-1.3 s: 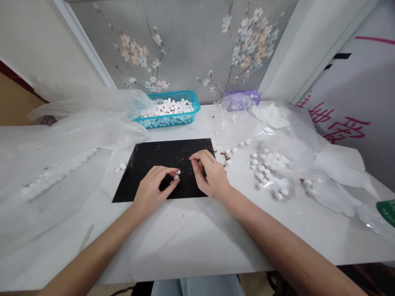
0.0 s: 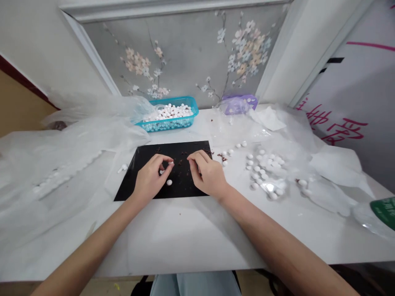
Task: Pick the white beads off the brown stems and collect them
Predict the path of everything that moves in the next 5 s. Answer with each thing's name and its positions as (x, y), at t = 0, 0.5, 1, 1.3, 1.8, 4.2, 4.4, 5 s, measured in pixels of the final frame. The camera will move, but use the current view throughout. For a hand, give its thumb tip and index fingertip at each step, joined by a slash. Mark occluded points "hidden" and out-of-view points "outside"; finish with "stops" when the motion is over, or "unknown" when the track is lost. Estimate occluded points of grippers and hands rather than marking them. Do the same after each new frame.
white bead: (162, 172) (158, 137) (155, 106) (153, 90) hidden hidden hidden hidden
handful of white beads: hidden hidden hidden hidden hidden (43, 176) (46, 167) (173, 182)
left hand: (172, 165)/(171, 164) (182, 176)/(185, 175) (162, 145)/(165, 143) (160, 89)/(160, 91) (133, 116)/(137, 122) (62, 172)/(53, 175) (72, 161)/(67, 165) (177, 176)/(176, 173)
right hand: (193, 162)/(187, 162) (191, 163)/(187, 164) (191, 162)/(185, 160) (191, 162)/(185, 160) (192, 162)/(187, 161) (190, 171)/(185, 172) (192, 167)/(188, 167) (215, 147)/(211, 148)

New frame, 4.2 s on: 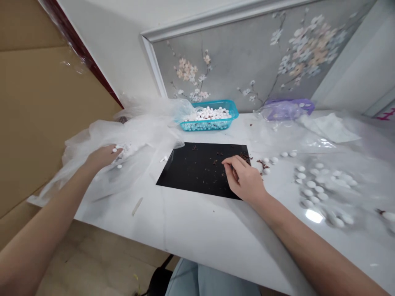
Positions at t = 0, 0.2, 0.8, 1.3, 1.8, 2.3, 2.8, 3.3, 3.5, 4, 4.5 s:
handful of white beads: (117, 150) (123, 142) (211, 171) (207, 170) (204, 169) stops
left hand: (123, 150)/(118, 151) (133, 142)/(129, 146) (212, 170)/(210, 168) (212, 172)/(211, 166) (186, 168)/(189, 154) (165, 183)/(169, 173) (183, 209)/(194, 201) (162, 180)/(165, 173) (171, 179)/(175, 172) (229, 178)/(236, 174) (209, 159)/(210, 154)
right hand: (228, 166)/(223, 167) (232, 163)/(226, 163) (258, 148)/(252, 148) (253, 150)/(249, 151) (260, 148)/(255, 149) (271, 143)/(265, 143) (266, 145)/(260, 146) (265, 145)/(259, 145) (268, 144)/(262, 144) (252, 156)/(247, 156) (240, 148)/(242, 151)

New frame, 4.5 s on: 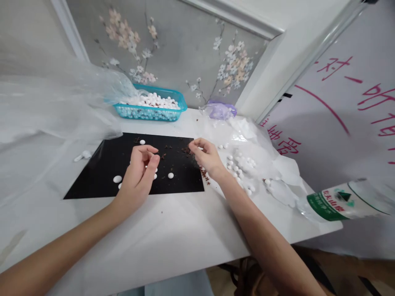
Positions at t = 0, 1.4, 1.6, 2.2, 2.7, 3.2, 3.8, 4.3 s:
left hand: (156, 158)/(157, 152) (167, 161)/(166, 159) (167, 161)/(166, 160) (168, 163)/(166, 163) (169, 162)/(168, 160) (166, 169)/(168, 169) (147, 144)/(153, 143) (113, 215)/(112, 211)
right hand: (189, 144)/(191, 148) (168, 159)/(171, 160) (169, 158)/(170, 160) (169, 160)/(169, 161) (190, 143)/(192, 145) (211, 150)/(206, 148) (207, 149)/(205, 151) (203, 145)/(201, 146)

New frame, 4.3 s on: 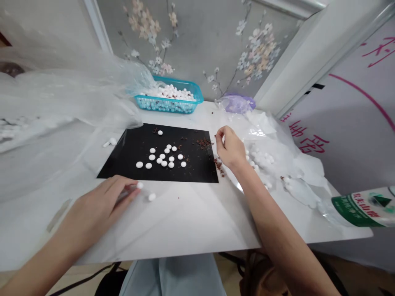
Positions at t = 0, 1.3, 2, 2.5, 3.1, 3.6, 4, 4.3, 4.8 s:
white bead: (139, 186) (184, 152) (183, 152) (184, 153) (184, 155) (183, 155) hidden hidden hidden
white bead: (151, 197) (173, 167) (173, 166) (173, 167) (173, 168) (172, 167) (187, 168) (183, 167) (182, 168)
left hand: (137, 193)/(134, 191) (185, 153)/(183, 158) (183, 152)/(183, 158) (184, 154)/(183, 157) (185, 155)/(183, 159) (185, 155)/(183, 159) (186, 171)/(185, 168) (182, 171)/(181, 169) (181, 171)/(181, 163)
right hand: (219, 136)/(217, 137) (187, 148)/(191, 153) (187, 148)/(191, 154) (187, 149)/(191, 154) (186, 153)/(192, 157) (186, 156)/(191, 155) (217, 135)/(221, 138) (213, 142)/(210, 143) (205, 145)/(202, 143)

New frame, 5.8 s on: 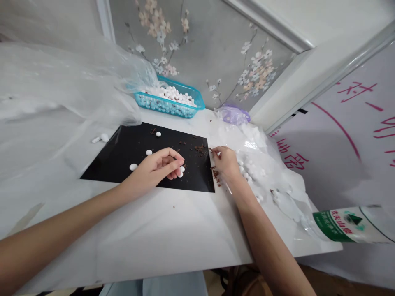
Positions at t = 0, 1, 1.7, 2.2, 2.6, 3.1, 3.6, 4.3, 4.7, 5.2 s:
white bead: (178, 167) (180, 158) (182, 159) (181, 160) (181, 162) (182, 161) (181, 162) (182, 160) (182, 159) hidden
small brown stem: (210, 150) (201, 147) (189, 158) (185, 161) (184, 162) hidden hidden hidden hidden hidden
left hand: (184, 161)/(182, 165) (184, 159)/(184, 157) (185, 160)/(183, 162) (182, 162)/(182, 166) (182, 164)/(181, 165) (182, 161)/(181, 164) (181, 162)/(180, 166) (181, 159)/(179, 164) (182, 158)/(180, 161) (167, 150)/(163, 149)
right hand: (216, 154)/(209, 153) (206, 145)/(204, 147) (193, 158)/(190, 160) (188, 159)/(187, 161) (186, 161)/(187, 162) (183, 168)/(183, 161) (185, 167)/(179, 167) (185, 166)/(182, 163) (206, 151)/(204, 148) (226, 158)/(224, 157)

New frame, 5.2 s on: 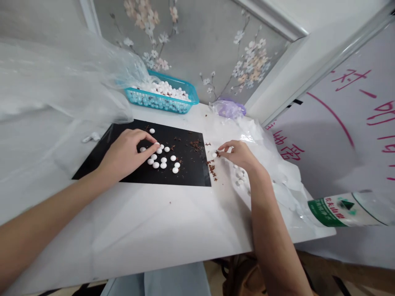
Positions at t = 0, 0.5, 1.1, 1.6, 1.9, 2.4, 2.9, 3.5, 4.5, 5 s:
white bead: hidden hidden hidden hidden hidden (149, 166) (159, 164) (173, 164) (172, 157) (171, 158)
left hand: (160, 147)/(156, 147) (160, 149)/(161, 149) (147, 135)/(155, 141) (148, 147)/(124, 153) (153, 153)/(126, 160) (153, 172)/(149, 168) (160, 163)/(156, 164) (177, 169)/(174, 164) (174, 161)/(171, 158) (175, 161)/(172, 159)
right hand: (221, 153)/(219, 152) (219, 151)/(217, 154) (217, 150)/(217, 152) (203, 149)/(203, 148) (200, 153)/(197, 154) (201, 151)/(196, 151) (193, 154)/(188, 155) (179, 160)/(181, 156) (178, 162)/(190, 161) (174, 163)/(185, 162)

